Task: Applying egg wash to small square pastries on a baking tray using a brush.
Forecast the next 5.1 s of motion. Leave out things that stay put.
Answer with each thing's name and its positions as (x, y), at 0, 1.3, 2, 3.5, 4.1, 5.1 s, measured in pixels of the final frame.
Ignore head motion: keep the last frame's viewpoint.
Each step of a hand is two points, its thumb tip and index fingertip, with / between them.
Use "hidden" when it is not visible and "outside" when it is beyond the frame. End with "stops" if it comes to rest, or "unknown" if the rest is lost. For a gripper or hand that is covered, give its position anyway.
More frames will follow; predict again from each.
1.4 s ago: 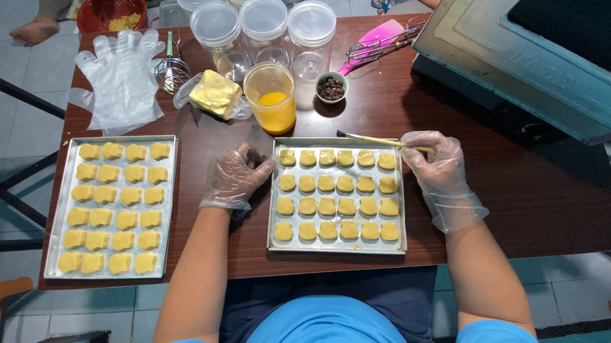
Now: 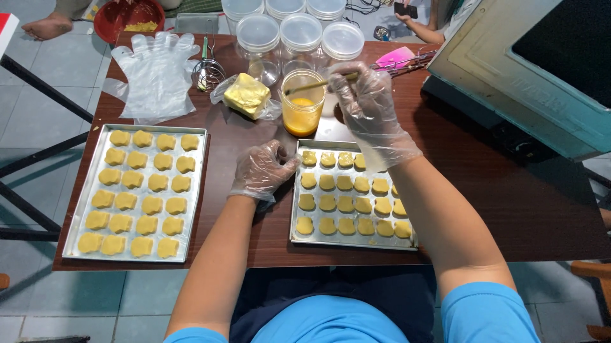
wooden-handled pastry brush: (323, 83) (320, 83) (366, 150) (348, 170) stops
left hand: (300, 159)/(282, 156) (297, 159)/(281, 158) (288, 155)/(282, 154) (285, 156)/(282, 154) (285, 153)/(280, 153) (277, 153)/(269, 150)
right hand: (325, 77)/(322, 73) (326, 72)/(319, 76) (387, 147)/(385, 138) (362, 171)/(358, 172) (360, 173)/(357, 174) (366, 172)/(362, 174)

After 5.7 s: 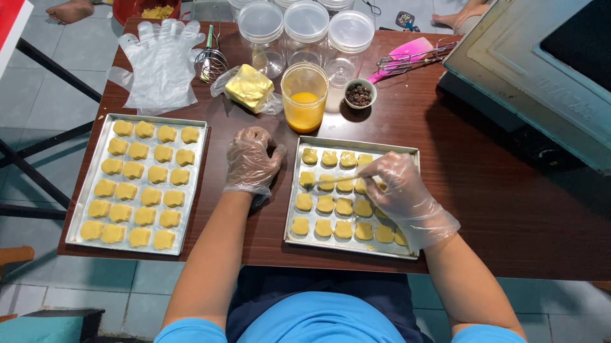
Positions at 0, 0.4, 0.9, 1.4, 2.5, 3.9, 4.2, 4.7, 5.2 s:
wooden-handled pastry brush: (350, 177) (355, 167) (358, 164) (360, 163) (370, 164) (367, 174) (364, 178) (371, 167) (374, 165)
left hand: (280, 149)/(271, 147) (281, 151)/(272, 148) (295, 156)/(277, 151) stops
right hand: (367, 177)/(362, 180) (372, 169)/(368, 170) (375, 168)/(370, 166) (375, 166)/(372, 163) (385, 165)/(382, 164) (386, 171)/(385, 175) (381, 176)/(380, 175) (386, 169)/(383, 169) (392, 164)/(389, 165)

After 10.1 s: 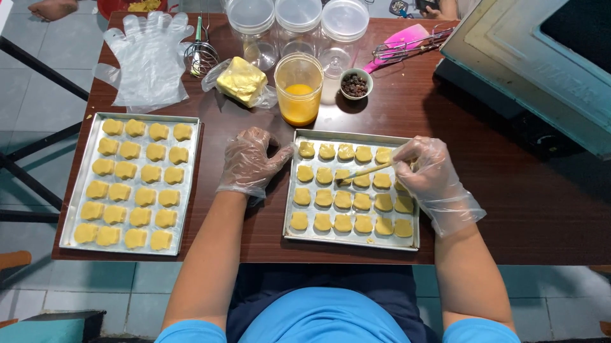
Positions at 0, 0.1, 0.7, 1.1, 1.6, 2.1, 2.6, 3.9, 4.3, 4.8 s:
wooden-handled pastry brush: (378, 168) (385, 156) (380, 166) (387, 158) (382, 164) (379, 167) (382, 165) (389, 158) (385, 161) (389, 157)
right hand: (396, 159)/(393, 156) (400, 153)/(395, 151) (398, 161)/(393, 156) (404, 153)/(400, 149) (400, 156)/(395, 154) (397, 163)/(393, 161) (399, 160)/(396, 158) (407, 153)/(402, 152) (404, 154)/(400, 151) (411, 151)/(406, 148)

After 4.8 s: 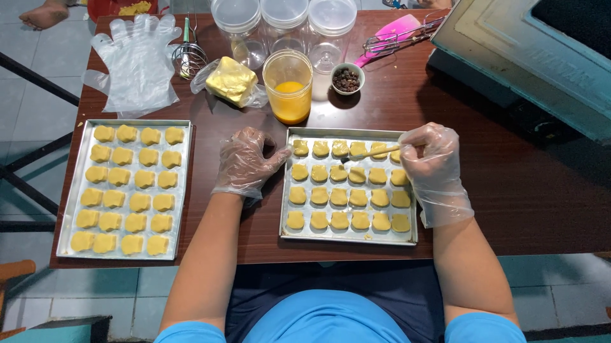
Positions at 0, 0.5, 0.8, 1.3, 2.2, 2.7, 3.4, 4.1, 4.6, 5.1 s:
wooden-handled pastry brush: (384, 152) (382, 158) (380, 159) (380, 154) (397, 153) (396, 154) (393, 156) (395, 158) (398, 152) (393, 151)
right hand: (405, 145)/(400, 142) (397, 150)/(393, 150) (396, 153)/(391, 149) (398, 149)/(393, 145) (417, 145)/(411, 140) (415, 146)/(408, 144) (409, 147)/(405, 148) (413, 152)/(408, 152) (415, 148)/(410, 148) (411, 144)/(404, 146)

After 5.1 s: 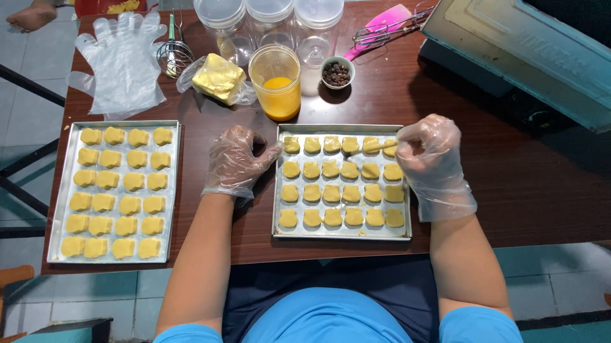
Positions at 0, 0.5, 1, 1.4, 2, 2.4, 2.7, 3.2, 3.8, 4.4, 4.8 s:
wooden-handled pastry brush: (385, 146) (388, 150) (385, 155) (396, 147) (397, 145) (390, 148) (390, 146) (386, 157) (397, 144) (394, 145) (386, 154)
right hand: (403, 138)/(396, 141) (402, 143)/(400, 140) (404, 143)/(399, 145) (413, 140)/(408, 144) (417, 140)/(411, 142) (409, 143)/(404, 141) (409, 143)/(403, 139) (406, 147)/(400, 146) (419, 144)/(414, 139) (413, 141)/(406, 138) (411, 144)/(404, 140)

